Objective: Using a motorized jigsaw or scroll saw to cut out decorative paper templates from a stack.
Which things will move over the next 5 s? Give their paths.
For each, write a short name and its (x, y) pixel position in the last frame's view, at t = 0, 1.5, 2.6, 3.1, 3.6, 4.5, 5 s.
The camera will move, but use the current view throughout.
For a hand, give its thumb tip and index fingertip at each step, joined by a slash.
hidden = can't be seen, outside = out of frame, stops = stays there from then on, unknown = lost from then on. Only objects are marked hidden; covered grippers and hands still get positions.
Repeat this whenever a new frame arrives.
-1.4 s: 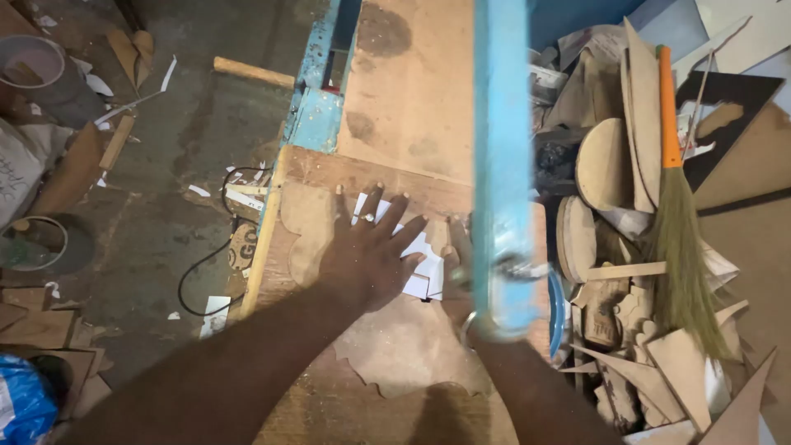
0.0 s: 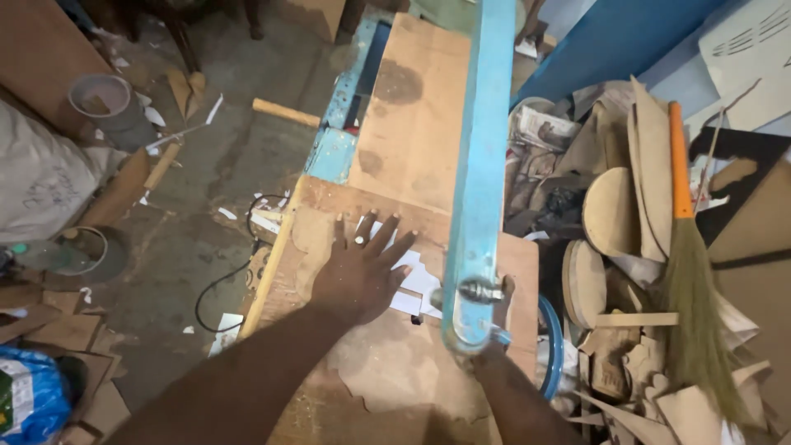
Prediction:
white stepped corner template stack: (381, 284) (360, 311) (365, 301) (369, 299) stops
left hand: (406, 270)/(410, 232) (376, 331)/(392, 286) (379, 326)/(398, 281) (383, 322)/(401, 280) (382, 318)/(403, 279) stops
right hand: (455, 297)/(455, 275) (364, 385)/(382, 336) (360, 374)/(385, 326) (363, 373)/(385, 333) (362, 372)/(385, 334) (359, 367)/(384, 330) (359, 364)/(383, 329)

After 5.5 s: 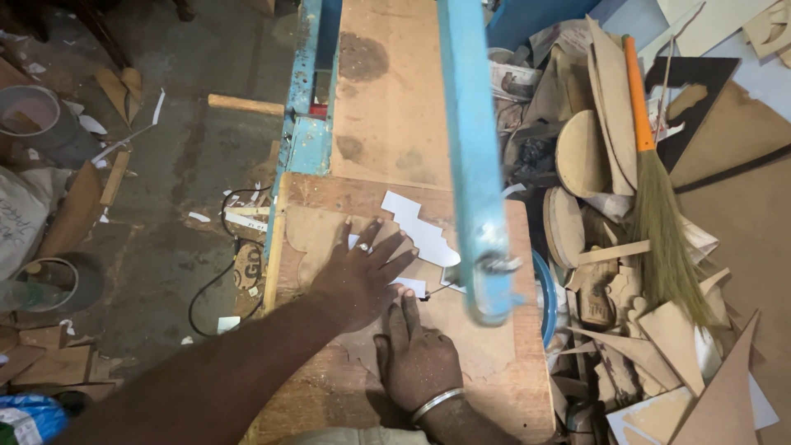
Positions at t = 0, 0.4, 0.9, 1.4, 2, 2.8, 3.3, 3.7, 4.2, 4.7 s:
white stepped corner template stack: (381, 273) (380, 272) (380, 271) (380, 271) (378, 273) (375, 272) (365, 283) (394, 331) (455, 368) (480, 373)
left hand: (398, 290)/(411, 249) (397, 292)/(410, 248) (398, 291)/(411, 250) (398, 290)/(410, 249) (394, 291)/(405, 248) (391, 294)/(402, 256) (370, 300)/(375, 279) (404, 358)/(408, 321) (466, 380)/(462, 337) (455, 398)/(459, 364)
right hand: (380, 342)/(398, 304) (380, 343)/(397, 305) (382, 341)/(398, 303) (383, 341)/(399, 303) (384, 339)/(396, 304) (386, 339)/(394, 302) (407, 350)/(400, 327) (435, 349)/(439, 310) (504, 352)/(508, 334) (559, 377)/(551, 366)

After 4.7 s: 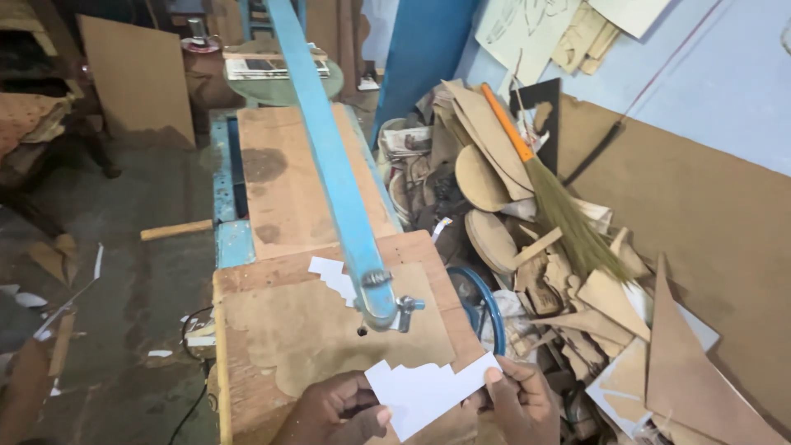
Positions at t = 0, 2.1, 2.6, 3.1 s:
white stepped corner template stack: (420, 391) (417, 440) (440, 422) (437, 401)
right hand: (495, 373)/(491, 366) (487, 416)/(489, 402) (507, 389)/(504, 376) (499, 374)/(495, 351)

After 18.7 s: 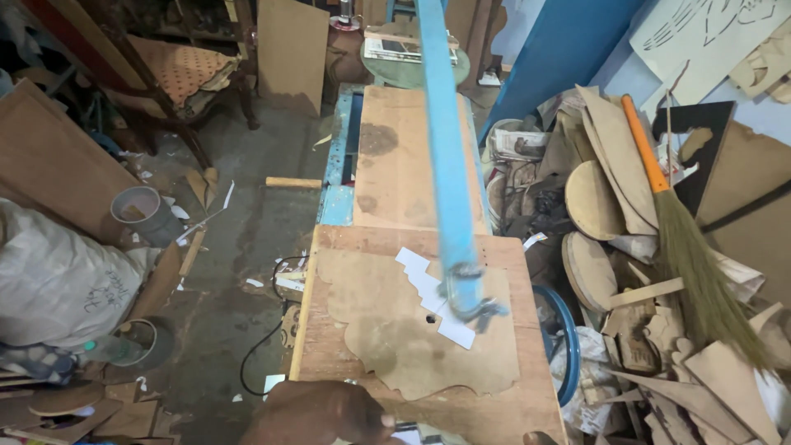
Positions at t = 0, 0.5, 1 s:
white stepped corner template stack: (414, 438) (424, 444) (440, 419)
left hand: (382, 438)/(378, 431) (385, 436)/(365, 429) (382, 383)/(370, 387)

